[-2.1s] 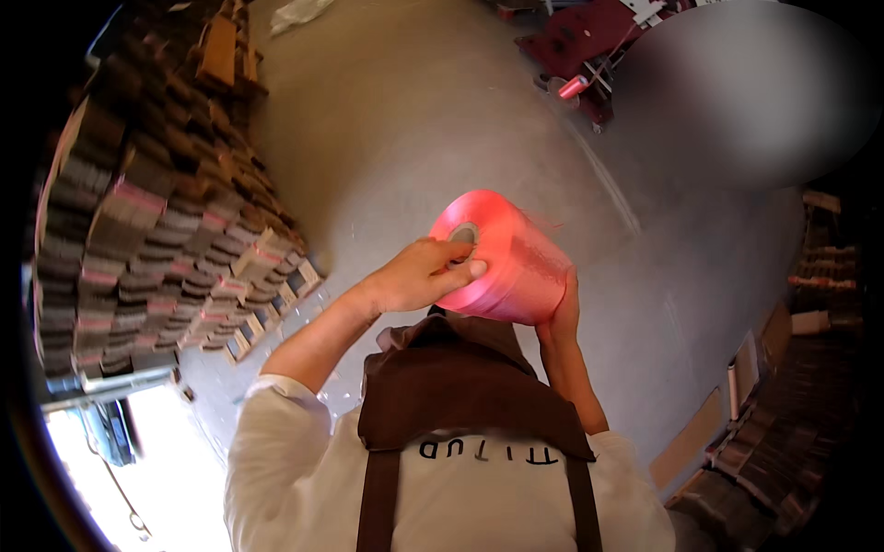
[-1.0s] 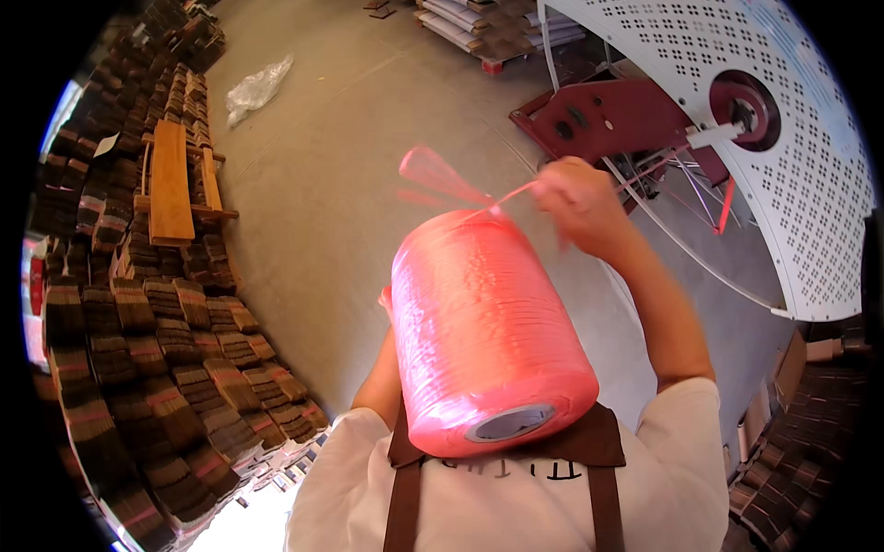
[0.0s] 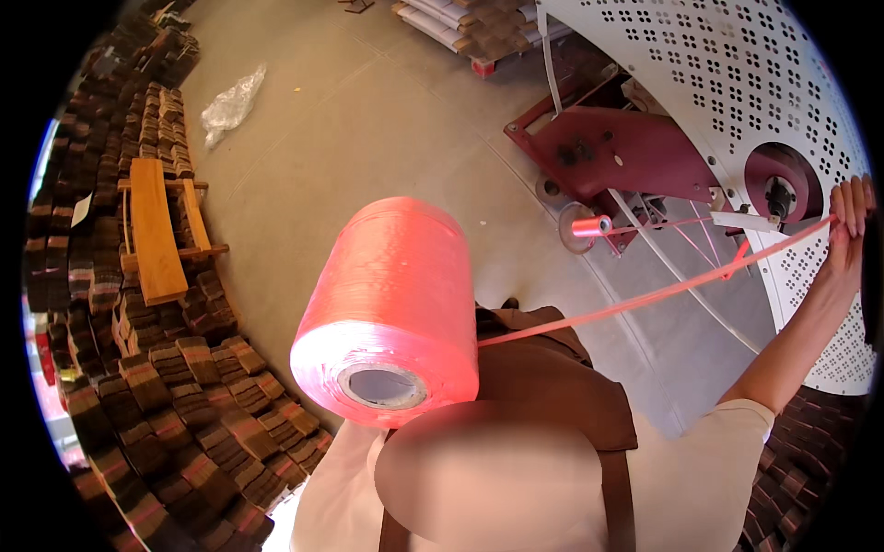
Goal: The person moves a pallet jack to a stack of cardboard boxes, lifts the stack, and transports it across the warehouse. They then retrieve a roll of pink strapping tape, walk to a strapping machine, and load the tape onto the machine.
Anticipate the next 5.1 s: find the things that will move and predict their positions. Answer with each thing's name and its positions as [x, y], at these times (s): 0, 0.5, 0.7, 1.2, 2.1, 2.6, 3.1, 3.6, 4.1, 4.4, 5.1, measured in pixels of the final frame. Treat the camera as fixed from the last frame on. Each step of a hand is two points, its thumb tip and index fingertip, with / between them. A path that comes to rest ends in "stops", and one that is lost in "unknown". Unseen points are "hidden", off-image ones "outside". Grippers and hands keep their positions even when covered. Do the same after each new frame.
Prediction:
large roll of pink strapping tape: hidden [459, 209] [474, 173] [490, 197] [519, 203] [519, 206] [521, 218] stops

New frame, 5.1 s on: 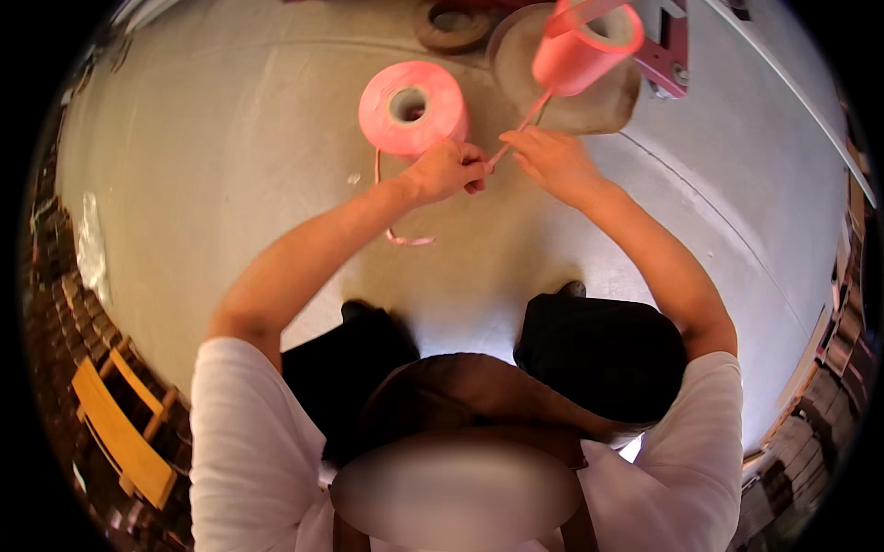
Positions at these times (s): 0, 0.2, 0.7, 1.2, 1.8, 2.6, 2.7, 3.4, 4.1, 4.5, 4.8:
left hand: [484, 176]/[477, 184] [413, 236]/[412, 227] [449, 220]/[446, 213] [455, 226]/[455, 219] [367, 189]/[382, 175] [507, 164]/[518, 157] [510, 163]/[521, 157] [534, 143]/[535, 143] [534, 131]/[534, 134] [532, 124]/[533, 127] [532, 116]/[532, 123]
right hand: [518, 158]/[508, 140] [513, 174]/[503, 161] [484, 227]/[478, 226] [483, 218]/[487, 230] [404, 259]/[414, 251] [564, 219]/[559, 224] [566, 211]/[561, 213] [551, 146]/[549, 139] [548, 132]/[541, 127] [548, 117]/[546, 108] [547, 98]/[537, 97]

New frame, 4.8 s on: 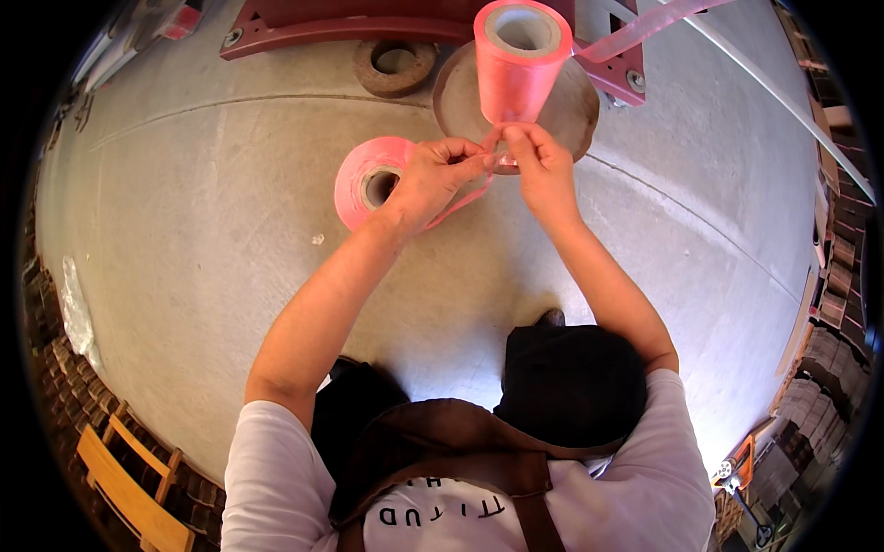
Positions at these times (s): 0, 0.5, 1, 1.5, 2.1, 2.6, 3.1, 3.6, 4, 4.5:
left hand: [490, 160]/[491, 166] [470, 145]/[475, 154] [474, 148]/[472, 156] [460, 151]/[464, 158] [458, 159]/[456, 160] [450, 172]/[445, 175] [453, 152]/[453, 158] stops
right hand: [504, 139]/[493, 137] [476, 181]/[463, 188] [479, 180]/[465, 188] [471, 211]/[463, 220] [460, 222]/[457, 233] [505, 213]/[504, 225] [499, 231]/[499, 226] [480, 172]/[481, 176] [476, 161]/[481, 153] [473, 175]/[474, 156]

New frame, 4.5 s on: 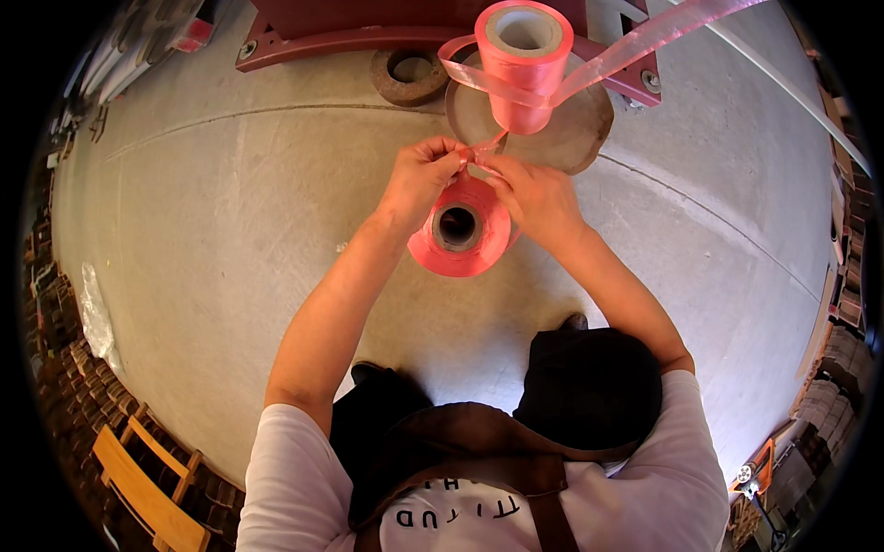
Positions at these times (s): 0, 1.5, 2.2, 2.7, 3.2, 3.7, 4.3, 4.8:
left hand: [467, 154]/[470, 158] [476, 168]/[486, 173] [443, 156]/[452, 164] [462, 148]/[470, 161] [491, 162]/[492, 173] [478, 148]/[484, 152] [479, 155]/[482, 152] [483, 153]/[490, 153]
right hand: [490, 180]/[491, 162] [478, 167]/[484, 168] [598, 150]/[580, 158] [535, 190]/[531, 209] [508, 141]/[492, 144] [510, 142]/[503, 146] [494, 156]/[488, 158] [504, 148]/[498, 151]

